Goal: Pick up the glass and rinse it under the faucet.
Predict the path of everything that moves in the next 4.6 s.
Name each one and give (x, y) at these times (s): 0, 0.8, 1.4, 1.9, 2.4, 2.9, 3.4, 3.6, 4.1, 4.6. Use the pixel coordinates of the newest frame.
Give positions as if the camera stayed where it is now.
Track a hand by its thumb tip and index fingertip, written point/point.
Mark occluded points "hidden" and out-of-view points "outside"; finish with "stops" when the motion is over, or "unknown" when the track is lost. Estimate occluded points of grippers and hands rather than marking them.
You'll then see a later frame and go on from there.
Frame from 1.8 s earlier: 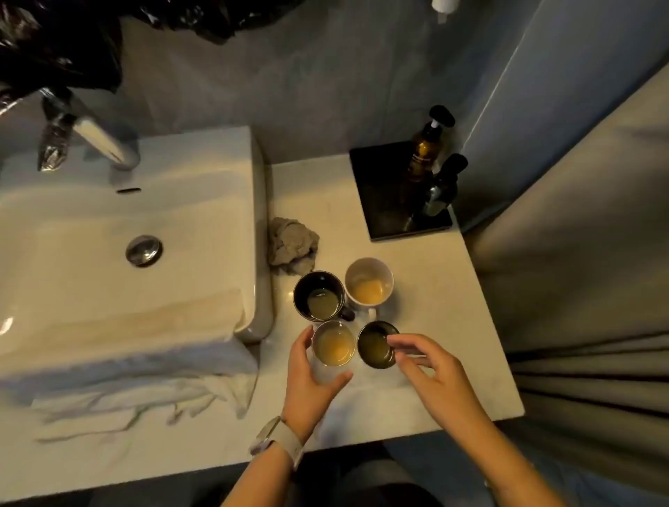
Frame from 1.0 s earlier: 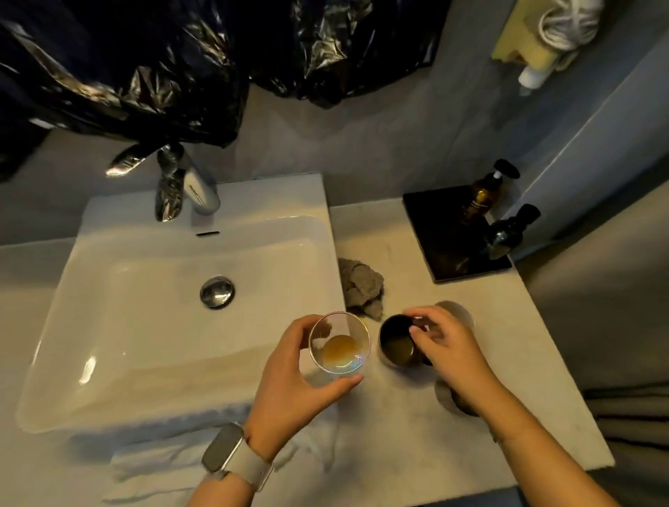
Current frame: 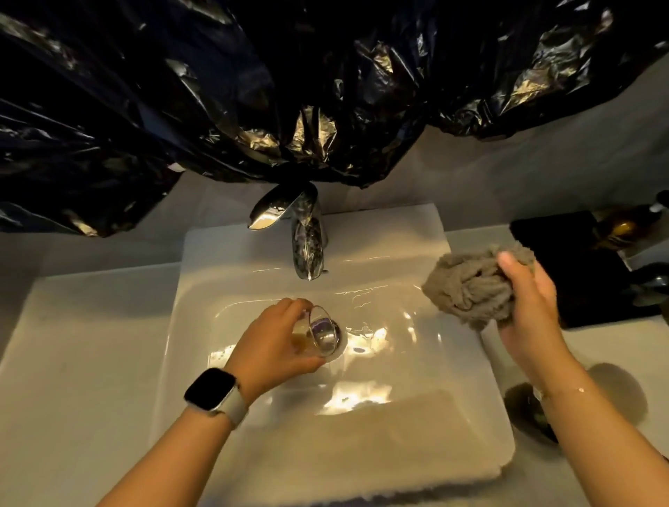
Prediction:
clear drinking glass: (318, 333) (278, 338) (266, 330) (275, 325) (304, 312) (312, 308) (324, 335) (320, 328) (322, 321) (313, 323)
gray cleaning cloth: (476, 285) (415, 321) (288, 228) (286, 200) (380, 312) (399, 343) (410, 327) (407, 328) (385, 313) (343, 327)
chrome faucet handle: (274, 207) (274, 207) (270, 209) (273, 181) (279, 191) stops
left hand: (330, 360)/(317, 309) (288, 355)/(289, 307) (294, 356)/(262, 303) (300, 345)/(270, 299) (324, 338)/(296, 289) (332, 332)/(311, 292) (338, 335)/(326, 316) (329, 326)/(320, 318) (313, 299)/(311, 313) (309, 291)/(308, 310)
right hand: (500, 251)/(493, 248) (392, 296)/(388, 280) (273, 233)/(280, 214) (260, 197)/(280, 195) (388, 265)/(386, 281) (389, 345)/(395, 328) (411, 317)/(400, 315) (417, 299)/(399, 308) (375, 297)/(381, 303) (335, 325)/(333, 313)

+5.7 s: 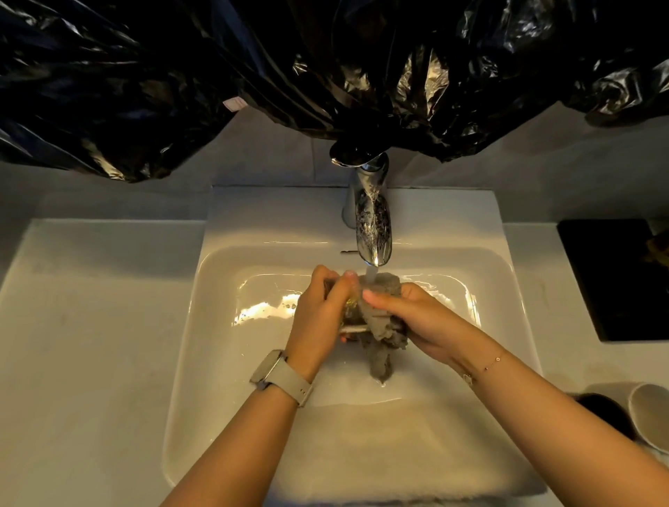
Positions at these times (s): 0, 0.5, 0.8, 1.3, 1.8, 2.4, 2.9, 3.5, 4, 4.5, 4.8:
clear drinking glass: (359, 306) (357, 297) (361, 297) (357, 302) (355, 304) (351, 304) (354, 301) (348, 295) (353, 307) (354, 304) (348, 309)
gray cleaning cloth: (383, 320) (379, 316) (371, 309) (381, 318) (379, 325) (369, 315) (368, 314) (369, 313) (369, 321) stops
left hand: (350, 269)/(342, 290) (349, 264)/(348, 274) (337, 260)/(354, 282) (343, 276)/(353, 277) (345, 284)/(351, 280) (332, 267)/(361, 296) (331, 265)/(356, 291) (338, 272)/(344, 269) (340, 280)/(346, 283) (350, 289)/(351, 278) (333, 272)/(348, 289)
right hand: (362, 302)/(355, 306) (348, 297)/(339, 285) (341, 314)/(337, 297) (350, 296)/(340, 291) (345, 303)/(337, 296) (340, 314)/(335, 299) (339, 324)/(337, 303) (352, 275)/(346, 279) (369, 275)/(361, 290) (373, 264)/(364, 278) (356, 297)/(342, 300)

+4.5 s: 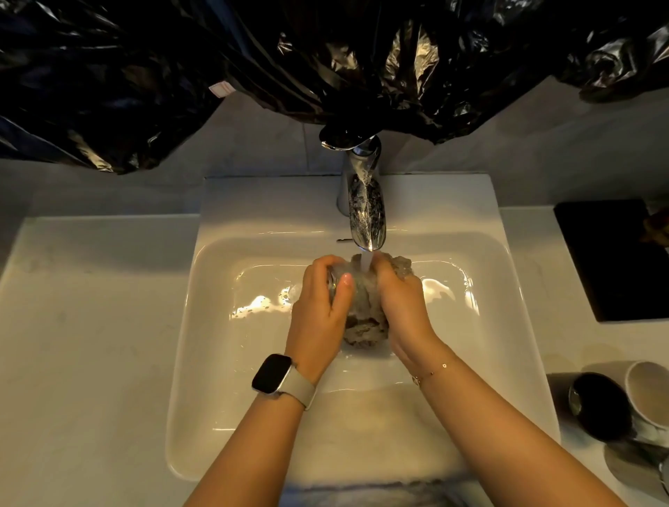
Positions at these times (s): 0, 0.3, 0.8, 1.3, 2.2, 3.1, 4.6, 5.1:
clear drinking glass: (350, 292) (345, 298) (333, 290) (329, 295) (350, 292) (362, 292) (346, 290) (345, 301)
gray cleaning cloth: (369, 309) (365, 310) (356, 299) (354, 301) (387, 292) (375, 296) (366, 291) (371, 293)
left hand: (345, 276)/(346, 266) (329, 261)/(344, 277) (310, 258)/(323, 262) (319, 264)/(322, 270) (339, 270)/(353, 279) (347, 262)/(374, 271) (347, 253)/(356, 262) (333, 262)/(372, 277)
right hand: (368, 251)/(360, 266) (352, 284)/(338, 288) (349, 267)/(334, 270) (340, 270)/(330, 275) (376, 262)/(364, 265) (363, 286)/(347, 277) (350, 294)/(347, 278) (361, 285)/(357, 270)

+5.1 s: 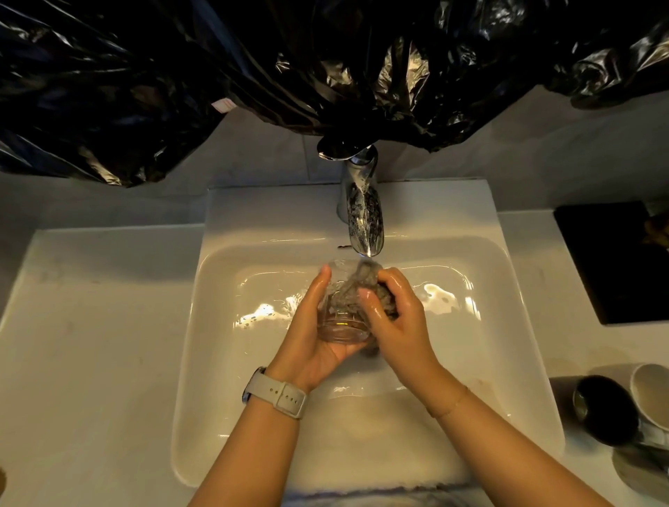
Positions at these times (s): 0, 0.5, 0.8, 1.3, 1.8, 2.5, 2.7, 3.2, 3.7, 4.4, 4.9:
clear drinking glass: (346, 305) (346, 307) (337, 295) (341, 296) (343, 296) (338, 297) (336, 303) (353, 302) (353, 293) (356, 304) (356, 294)
gray cleaning cloth: (371, 297) (367, 293) (363, 303) (371, 325) (382, 318) (378, 322) (371, 316) (377, 339) stops
left hand: (334, 268)/(372, 282) (333, 271)/(365, 279) (324, 259)/(354, 276) (346, 274)/(354, 269) (347, 274)/(351, 279) (328, 273)/(331, 284) (336, 280)/(346, 287) (359, 287)/(340, 272) (368, 286)/(339, 263) (360, 289)/(351, 272) (355, 271)/(347, 254)
right hand: (361, 289)/(357, 275) (354, 278)/(353, 273) (355, 297)/(349, 285) (375, 288)/(366, 280) (388, 280)/(384, 271) (375, 282)/(380, 295) (360, 297)/(365, 294) (366, 264)/(344, 283) (366, 257)/(342, 272) (362, 273)/(353, 274) (367, 258)/(357, 260)

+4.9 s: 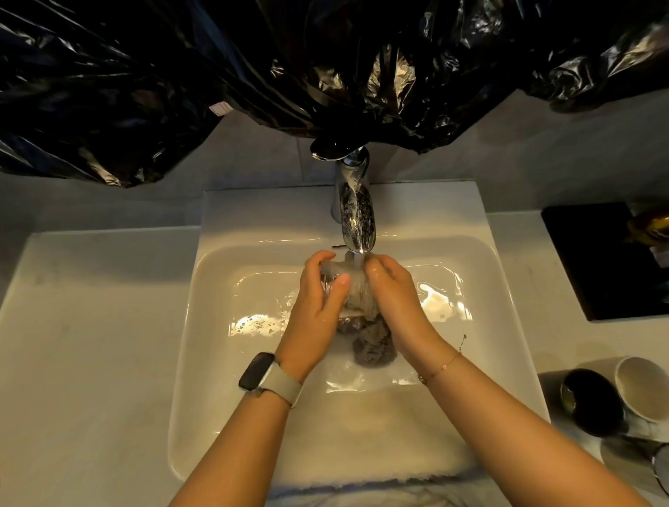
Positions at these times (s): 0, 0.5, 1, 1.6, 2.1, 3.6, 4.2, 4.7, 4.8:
clear drinking glass: (349, 291) (352, 294) (341, 296) (333, 300) (340, 310) (343, 297) (340, 307) (341, 303) (331, 298)
gray cleaning cloth: (372, 335) (373, 334) (366, 333) (364, 318) (364, 312) (370, 317) (366, 302) (360, 284) (355, 302)
left hand: (348, 268)/(341, 252) (349, 279)/(345, 259) (336, 279)/(335, 267) (305, 279)/(318, 284) (312, 288)/(326, 296) (330, 276)/(333, 297) (333, 271)/(355, 276) (334, 270)/(354, 274) (326, 267)/(344, 271)
right hand: (360, 256)/(350, 258) (359, 257)/(351, 263) (336, 257)/(328, 270) (359, 302)/(352, 300) (350, 273)/(352, 296) (382, 283)/(362, 295) (349, 284)/(354, 280) (348, 278)/(353, 279) (342, 302)/(347, 304)

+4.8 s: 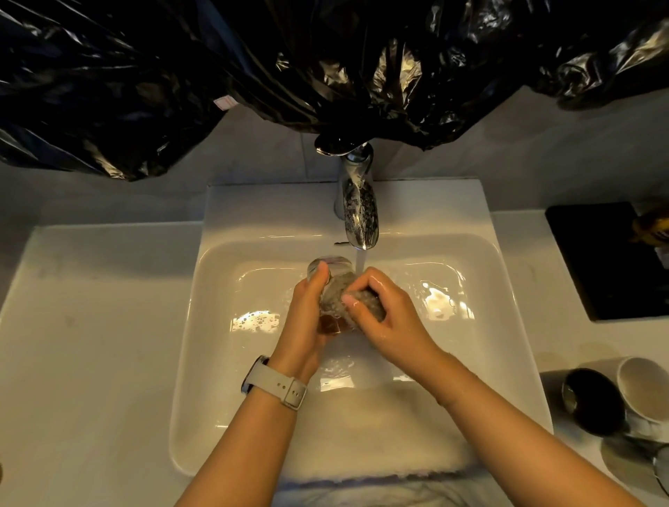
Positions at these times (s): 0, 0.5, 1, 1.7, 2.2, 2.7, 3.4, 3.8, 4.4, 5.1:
clear drinking glass: (332, 294) (342, 298) (351, 301) (353, 298) (350, 307) (338, 280) (336, 277) (340, 284) (331, 284) (335, 291)
gray cleaning cloth: (356, 298) (373, 314) (381, 286) (388, 305) (382, 312) (367, 295) (380, 318) (378, 329) (386, 326) (380, 325)
left hand: (328, 262)/(346, 268) (333, 268)/(360, 270) (353, 265)/(375, 269) (351, 266)/(372, 275) (336, 279)/(364, 287) (332, 250)/(357, 261) (319, 251)/(331, 263) (331, 266)/(346, 271) (321, 262)/(341, 284) (323, 267)/(346, 284)
right hand: (344, 298)/(349, 300) (375, 270)/(369, 273) (365, 273)/(366, 269) (373, 288)/(368, 288) (366, 293)/(361, 291) (353, 272)/(354, 275) (375, 289)/(376, 274) (357, 293)/(361, 297) (342, 263)/(354, 273) (355, 289)/(358, 284)

